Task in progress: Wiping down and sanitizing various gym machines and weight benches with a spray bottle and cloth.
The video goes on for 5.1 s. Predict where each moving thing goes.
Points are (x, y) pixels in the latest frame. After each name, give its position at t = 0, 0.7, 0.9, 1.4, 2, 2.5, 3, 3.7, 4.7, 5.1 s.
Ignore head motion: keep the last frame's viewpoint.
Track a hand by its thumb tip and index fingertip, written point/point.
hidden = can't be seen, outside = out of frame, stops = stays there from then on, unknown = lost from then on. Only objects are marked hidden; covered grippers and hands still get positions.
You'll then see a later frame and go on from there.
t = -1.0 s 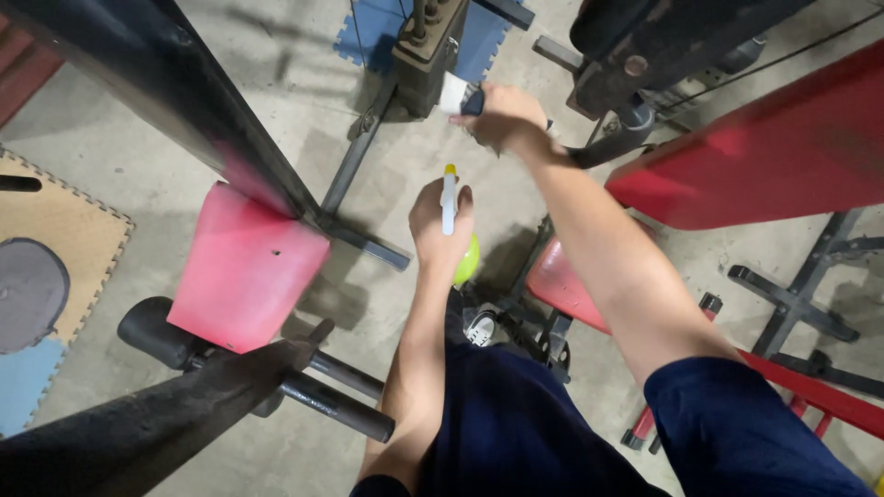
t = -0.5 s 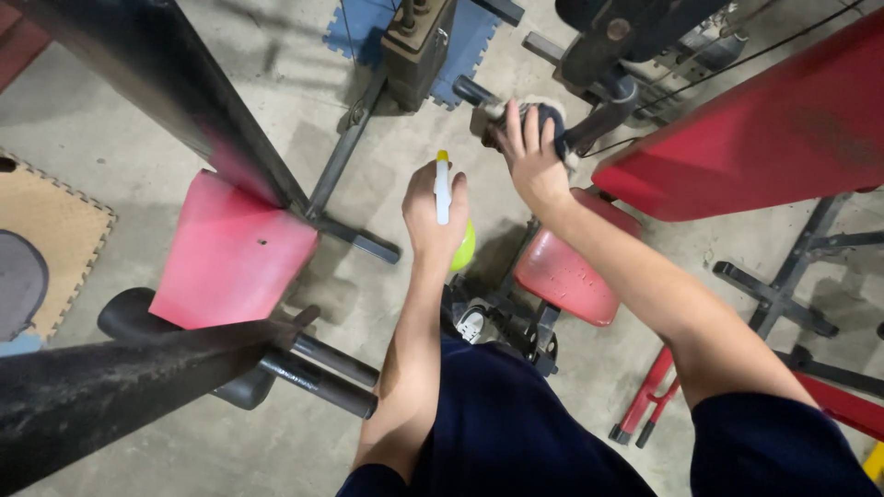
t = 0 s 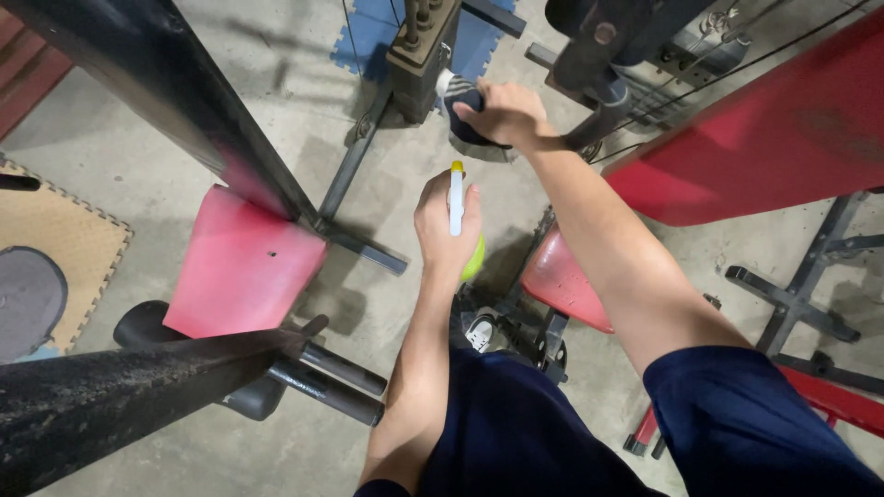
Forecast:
green spray bottle with white and yellow nozzle: (464, 226) (481, 221) (508, 220) (537, 205) (546, 216) (545, 213) (596, 186) (612, 172) (590, 206) (578, 219)
navy and grey cleaning cloth: (471, 117) (587, 161) (628, 154) (594, 119) (600, 107) (604, 103) outside outside (690, 20) (690, 34)
left hand: (472, 189)/(459, 173) (490, 186)/(482, 172) (523, 187)/(515, 183) (556, 172)/(553, 153) (569, 182)/(576, 137) (566, 185)/(575, 135) (611, 142)/(601, 31) (647, 128)/outside (621, 165)/(632, 7) (609, 183)/(604, 16)
right hand: (456, 106)/(481, 99) (563, 182)/(555, 148) (605, 181)/(584, 152) (591, 114)/(620, 90) (638, 67)/(606, 82) (637, 46)/(612, 67) outside outside (641, 66)/(658, 7) unknown

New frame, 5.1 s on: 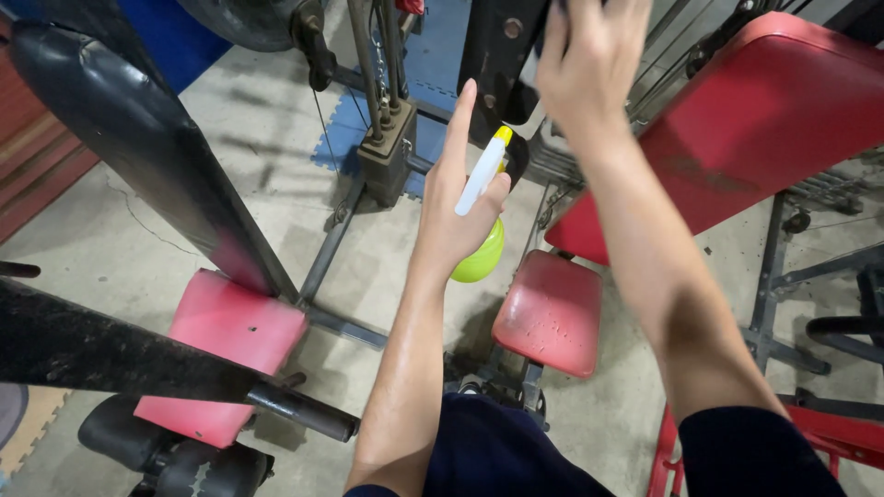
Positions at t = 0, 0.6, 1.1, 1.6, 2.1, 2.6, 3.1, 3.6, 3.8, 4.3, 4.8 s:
green spray bottle with white and yellow nozzle: (479, 210) (451, 204) (427, 168) (418, 158) (440, 153) (431, 169) (479, 184) (616, 258) (664, 265) (700, 200) (689, 165)
navy and grey cleaning cloth: (544, 96) (533, 105) (399, 19) (503, 1) (508, 5) (490, 29) outside (707, 165) (729, 204) (738, 226) (836, 107)
left hand: (496, 183)/(463, 78) (466, 163)/(466, 138) (439, 132)/(434, 100) (426, 123)/(426, 100) (450, 117)/(453, 101) (440, 135)/(440, 109) (493, 147)/(493, 121) (641, 224)/(647, 199) (702, 232)/(699, 215) (742, 171)/(740, 160) (732, 139)/(737, 122)

